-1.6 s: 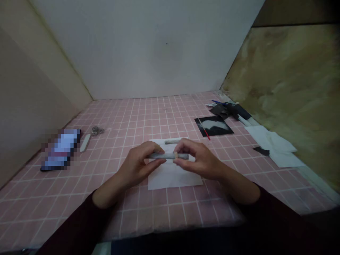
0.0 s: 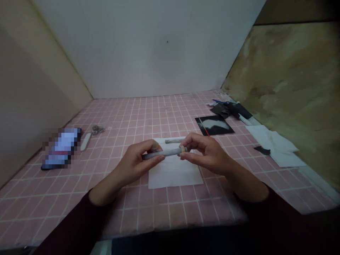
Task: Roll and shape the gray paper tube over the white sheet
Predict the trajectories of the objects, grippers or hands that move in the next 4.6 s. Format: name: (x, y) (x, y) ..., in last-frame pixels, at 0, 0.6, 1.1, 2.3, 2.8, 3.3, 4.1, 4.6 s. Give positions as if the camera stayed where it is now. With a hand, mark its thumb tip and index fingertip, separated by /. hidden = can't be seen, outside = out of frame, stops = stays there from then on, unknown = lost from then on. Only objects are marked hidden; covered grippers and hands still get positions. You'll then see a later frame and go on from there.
gray rolled paper tube: (165, 152) (166, 150) (169, 158) (167, 152) (166, 150) (170, 151) (164, 145) (163, 145)
left hand: (165, 158)/(162, 158) (163, 156)/(162, 153) (164, 158)/(162, 163) (165, 158)/(160, 155) (162, 153)/(158, 155) (163, 155)/(160, 156) (158, 149)/(154, 149) (160, 146)/(154, 151)
right hand: (176, 159)/(179, 154) (178, 154)/(182, 153) (177, 161)/(177, 155) (179, 158)/(179, 151) (178, 153)/(178, 147) (179, 153)/(180, 149) (184, 144)/(183, 139) (184, 143)/(182, 139)

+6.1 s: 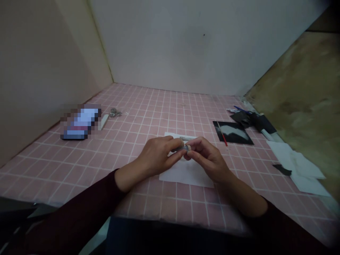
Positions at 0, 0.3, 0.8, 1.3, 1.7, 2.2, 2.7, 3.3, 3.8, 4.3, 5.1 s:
gray rolled paper tube: (184, 147) (185, 148) (184, 150) (185, 150) (185, 151) (184, 151) (182, 150) (186, 144) (189, 152) (189, 145) (186, 149)
right hand: (188, 153)/(188, 147) (188, 153)/(187, 148) (185, 156)/(187, 152) (186, 156)/(188, 152) (184, 158)/(186, 153) (185, 157)/(186, 151) (186, 155)/(182, 147) (197, 149)/(197, 143) (196, 155)/(197, 151) (197, 151)/(197, 148) (198, 155)/(198, 149)

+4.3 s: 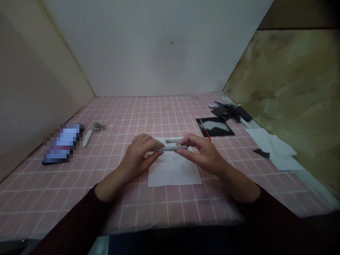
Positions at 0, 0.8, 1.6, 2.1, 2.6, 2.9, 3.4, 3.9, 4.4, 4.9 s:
left hand: (163, 152)/(164, 149) (163, 153)/(160, 157) (163, 152)/(162, 149) (163, 152)/(164, 151) (163, 153)/(161, 157) (164, 153)/(160, 159) (162, 152)/(163, 148) (165, 156)/(164, 154) (162, 151)/(155, 161) (163, 154)/(159, 152)

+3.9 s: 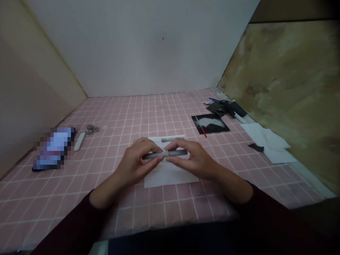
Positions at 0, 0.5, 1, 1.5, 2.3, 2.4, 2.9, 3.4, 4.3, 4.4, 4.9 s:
gray rolled paper tube: (165, 154) (162, 148) (159, 153) (155, 144) (157, 145) (159, 146) (159, 152) (160, 154) (162, 154) (160, 155) (158, 157)
left hand: (160, 156)/(158, 154) (156, 151)/(149, 161) (158, 154)/(153, 153) (152, 145)/(148, 147) (153, 148)/(152, 148) (155, 150)/(154, 151) (161, 155)/(160, 156) (160, 156)/(156, 158) (158, 158)/(160, 163) stops
right hand: (171, 156)/(170, 152) (174, 154)/(171, 147) (173, 150)/(171, 150) (176, 144)/(171, 142) (174, 143)/(170, 144) (174, 144)/(170, 143) (164, 155)/(161, 151) (162, 158)/(161, 154) (162, 158)/(163, 158) (161, 160)/(161, 157) (161, 162)/(160, 160)

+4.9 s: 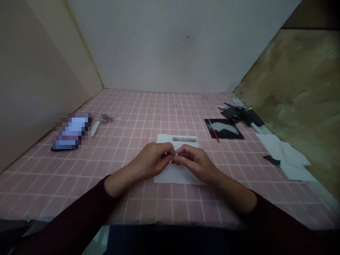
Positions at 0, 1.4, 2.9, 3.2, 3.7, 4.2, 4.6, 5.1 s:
gray rolled paper tube: (171, 154) (173, 155) (180, 148) (180, 148) (178, 145) (181, 151) (180, 149) (177, 143)
left hand: (172, 157)/(172, 160) (173, 156)/(170, 156) (171, 148)/(170, 147) (172, 149)/(171, 147) (171, 148)/(164, 155) (173, 150)/(170, 151) (172, 149)/(171, 147) (168, 144)/(162, 149)
right hand: (174, 159)/(173, 158) (175, 160)/(169, 156) (188, 151)/(188, 146) (187, 151)/(186, 147) (190, 150)/(190, 145) (188, 152)/(190, 149) (189, 150)/(190, 149) (193, 146)/(193, 139)

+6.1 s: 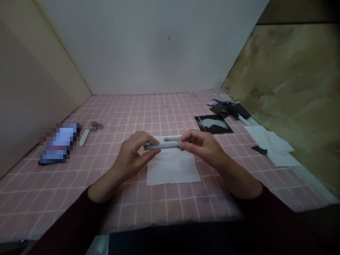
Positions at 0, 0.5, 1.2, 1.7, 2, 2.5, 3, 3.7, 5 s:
gray rolled paper tube: (164, 145) (169, 149) (167, 146) (167, 148) (168, 146) (168, 145) (169, 150) stops
left hand: (160, 149)/(158, 147) (160, 152)/(158, 151) (159, 148)/(150, 159) (160, 150)/(158, 147) (160, 151)/(157, 148) (159, 148)/(153, 159) (160, 150)/(155, 158) (163, 153)/(159, 151) (162, 153)/(158, 150)

